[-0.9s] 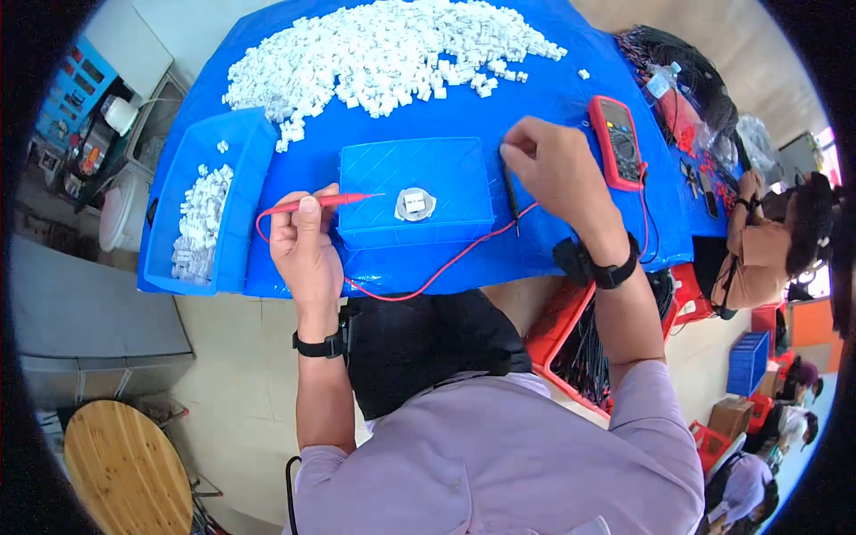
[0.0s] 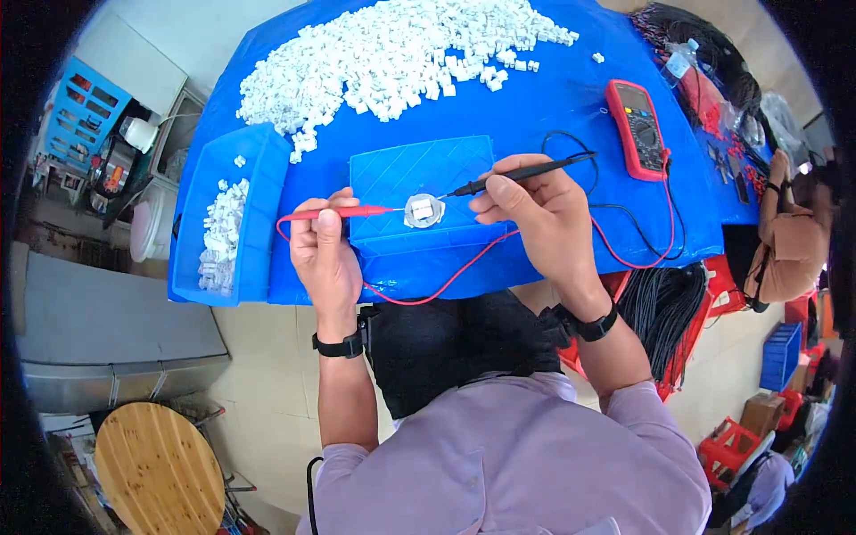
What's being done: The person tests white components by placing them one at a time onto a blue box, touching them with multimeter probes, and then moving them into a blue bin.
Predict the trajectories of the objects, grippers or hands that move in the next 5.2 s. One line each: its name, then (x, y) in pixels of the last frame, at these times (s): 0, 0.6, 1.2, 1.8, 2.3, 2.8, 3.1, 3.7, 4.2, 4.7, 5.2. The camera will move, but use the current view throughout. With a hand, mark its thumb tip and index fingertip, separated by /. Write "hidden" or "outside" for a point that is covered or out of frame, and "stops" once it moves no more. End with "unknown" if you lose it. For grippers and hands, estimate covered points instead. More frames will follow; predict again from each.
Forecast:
left hand: (324, 212)/(328, 202) (334, 212)/(334, 202) (341, 214)/(337, 203) (336, 217)/(336, 206) (340, 217)/(336, 206) (342, 215)/(340, 207) (334, 214)/(332, 204) (340, 211)/(338, 203) (335, 215)/(334, 206) (344, 216)/(339, 206) (344, 214)/(340, 204)
right hand: (497, 181)/(494, 169) (495, 185)/(493, 170) (492, 184)/(491, 175) (497, 187)/(499, 178) (493, 190)/(497, 178) (491, 192)/(495, 183) (498, 190)/(501, 182) (491, 198)/(497, 186) (498, 186)/(498, 176) unknown

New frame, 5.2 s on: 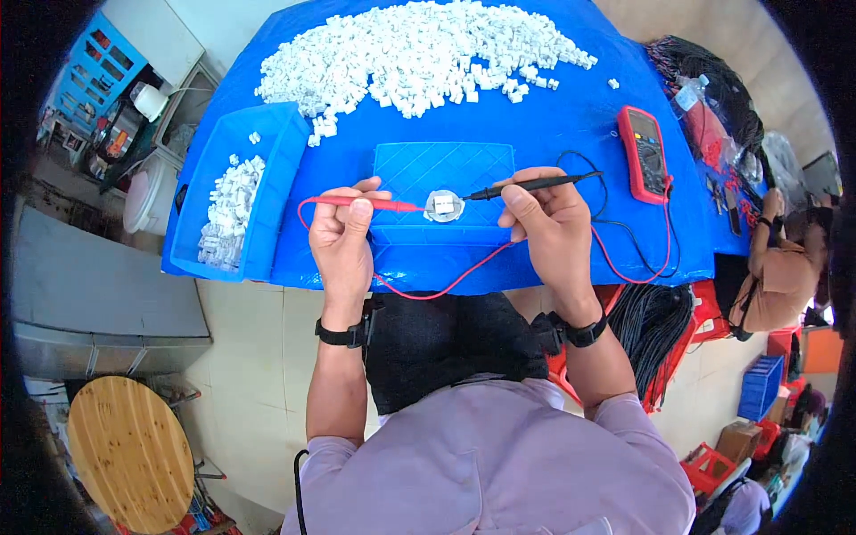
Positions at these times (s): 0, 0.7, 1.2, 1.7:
red multimeter probe: (368, 203) (358, 198) (356, 190) (360, 200)
black multimeter probe: (524, 186) hidden hidden (544, 197)
right hand: (515, 187)/(514, 176) (474, 200)/(476, 177) (353, 199)/(358, 171) (515, 93)/(520, 91)

